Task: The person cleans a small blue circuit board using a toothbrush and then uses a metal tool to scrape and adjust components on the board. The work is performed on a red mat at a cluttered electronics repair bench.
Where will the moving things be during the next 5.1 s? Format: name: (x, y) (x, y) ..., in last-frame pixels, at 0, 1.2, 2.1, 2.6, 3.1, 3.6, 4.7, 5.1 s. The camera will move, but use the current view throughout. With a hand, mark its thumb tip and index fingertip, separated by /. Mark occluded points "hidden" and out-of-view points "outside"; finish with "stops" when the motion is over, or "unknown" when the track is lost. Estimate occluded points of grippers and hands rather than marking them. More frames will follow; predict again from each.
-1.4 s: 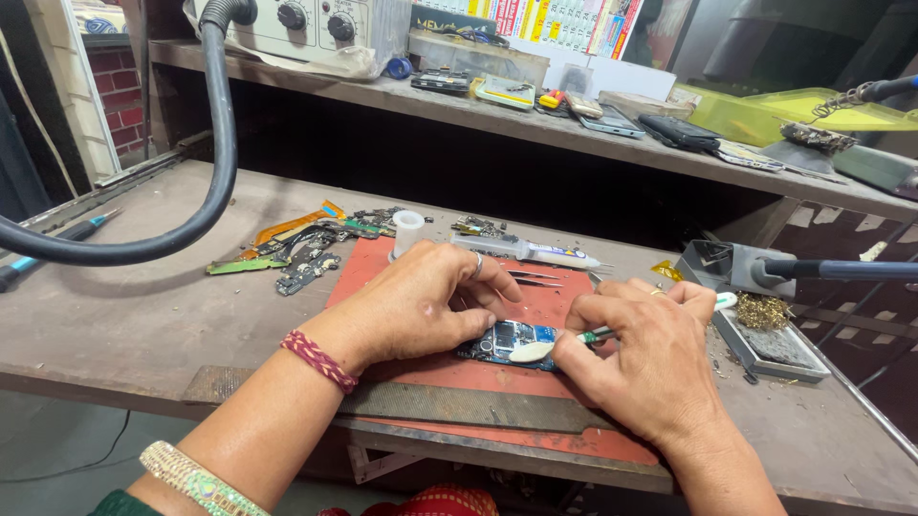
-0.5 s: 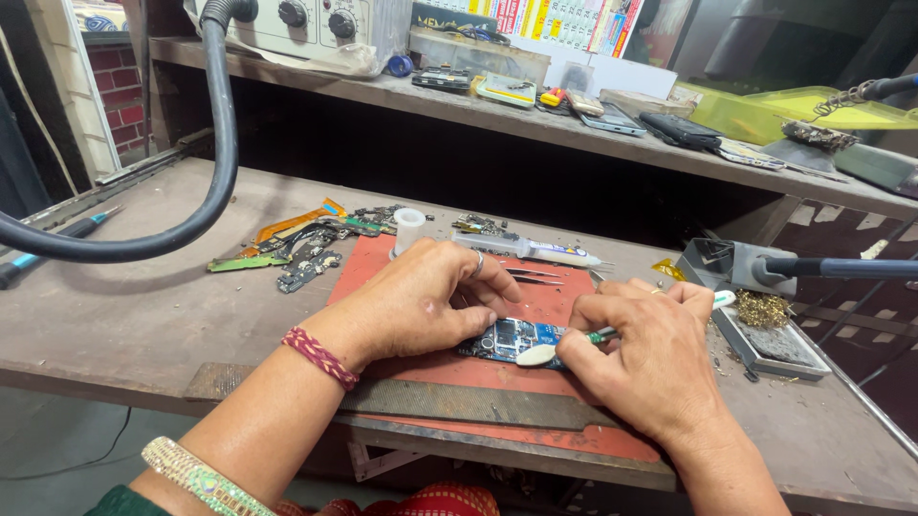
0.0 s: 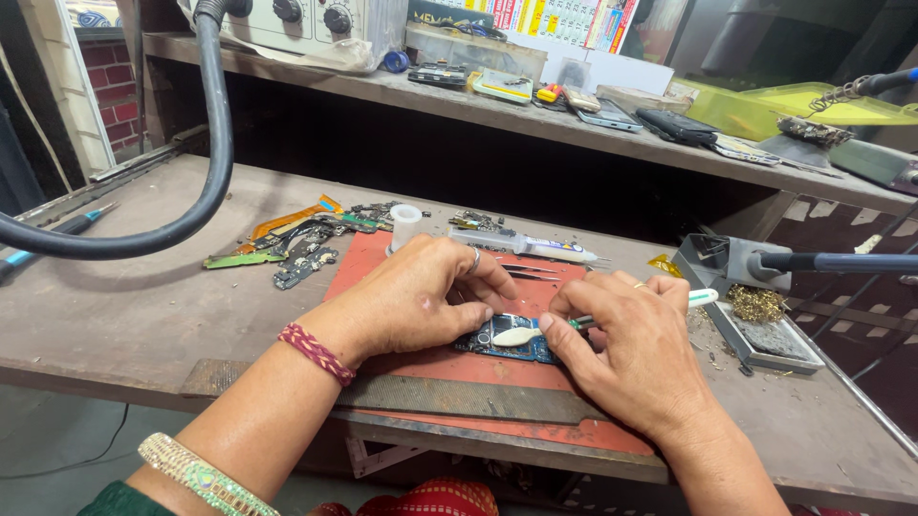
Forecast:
white and green toothbrush: (582, 322) (587, 331) (607, 322) (608, 311) (610, 316) (610, 314) (609, 299) (626, 290)
left hand: (471, 313)/(511, 295) (477, 313)/(512, 291) (470, 313)/(511, 295) (500, 309)/(518, 297) (516, 330)/(526, 311) (499, 273)/(503, 263) (482, 245)/(495, 231) (500, 274)/(513, 257)
right hand: (543, 326)/(557, 323) (548, 335)/(557, 336) (571, 320)/(582, 329) (562, 299)/(579, 310) (561, 297)/(578, 308) (562, 292)/(577, 306) (561, 289)/(577, 289) (586, 289)/(595, 290)

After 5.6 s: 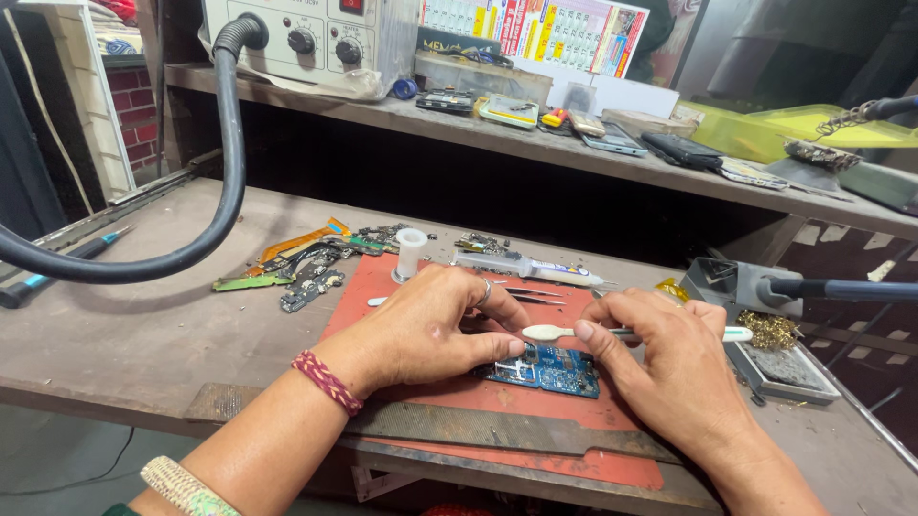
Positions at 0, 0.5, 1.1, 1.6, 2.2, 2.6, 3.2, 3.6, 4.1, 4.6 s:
white and green toothbrush: (622, 334) (625, 343) (621, 349) (627, 342) (627, 342) (627, 344) (635, 332) (643, 332) (637, 335) (630, 341)
left hand: (515, 352)/(524, 327) (506, 360)/(523, 327) (509, 390)/(524, 311) (508, 390)/(525, 312) (529, 350)/(533, 323) (531, 345)/(538, 327) (535, 302)/(529, 288) (505, 300)/(505, 290) (495, 296)/(507, 285) (530, 380)/(553, 306)
right hand: (583, 333)/(590, 332) (574, 342)/(587, 339) (570, 354)/(583, 347) (577, 340)/(590, 339) (576, 324)/(589, 327) (572, 327)/(588, 339) (591, 311)/(600, 324) (595, 304)/(609, 324) (587, 312)/(601, 319) (583, 332)/(599, 335)

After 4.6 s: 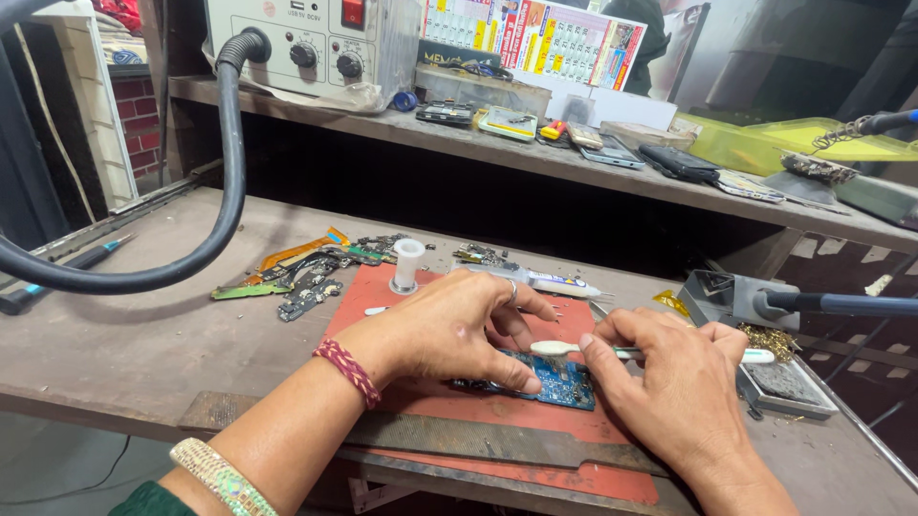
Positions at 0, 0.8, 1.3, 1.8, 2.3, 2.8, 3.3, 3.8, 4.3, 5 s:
right hand: (581, 343)/(597, 346) (576, 355)/(593, 350) (575, 353)/(592, 348) (569, 355)/(587, 351) (568, 350)/(588, 345) (570, 355)/(588, 344) (571, 361)/(588, 338) (575, 372)/(593, 330) (583, 376)/(593, 332) (585, 372)/(593, 327)

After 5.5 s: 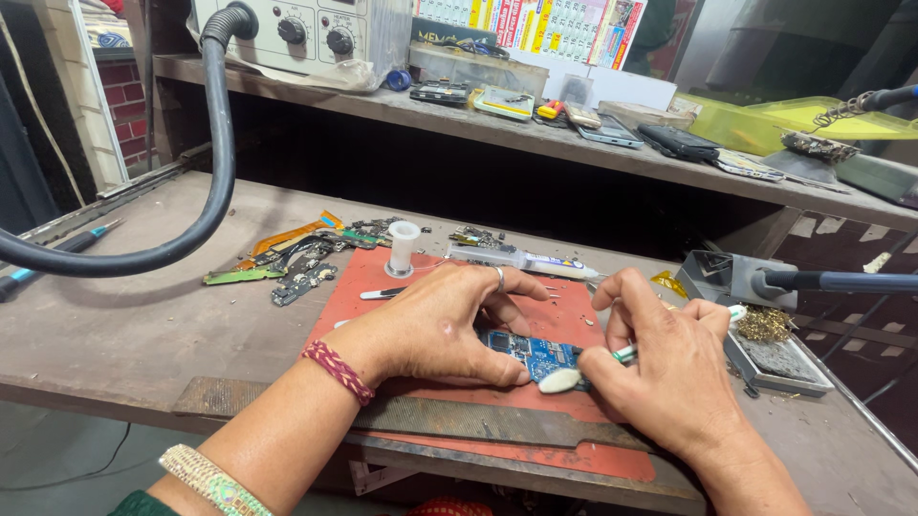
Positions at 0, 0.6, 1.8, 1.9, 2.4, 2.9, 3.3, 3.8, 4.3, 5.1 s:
white and green toothbrush: (625, 354) (632, 329) (627, 337) stops
left hand: (513, 382)/(542, 298) (517, 381)/(546, 280) (531, 362)/(560, 303) (534, 378)/(567, 301) (531, 389)/(569, 290) (532, 390)/(566, 289) (530, 392)/(563, 288) stops
right hand: (589, 359)/(601, 310) (585, 313)/(605, 328) (571, 322)/(596, 331) (570, 327)/(595, 334) (570, 329)/(595, 336) (586, 330)/(603, 345) (574, 327)/(597, 335) (581, 327)/(599, 334) (575, 330)/(595, 338) (570, 326)/(593, 334)

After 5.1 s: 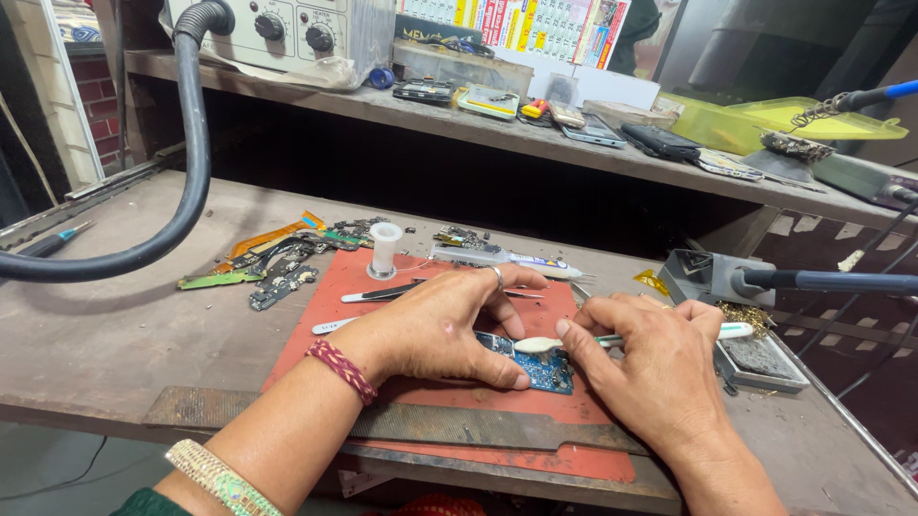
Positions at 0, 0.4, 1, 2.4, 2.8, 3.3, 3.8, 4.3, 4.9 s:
white and green toothbrush: (611, 340) (612, 335) (627, 334) (633, 338) (629, 340) (627, 339) (623, 340) (636, 336) (629, 341)
right hand: (556, 326)/(579, 333) (564, 326)/(582, 334) (581, 318)/(599, 331) (595, 325)/(615, 336) (593, 332)/(610, 342) (593, 332)/(608, 339) (586, 333)/(605, 338) (600, 323)/(619, 338) (593, 327)/(607, 337)

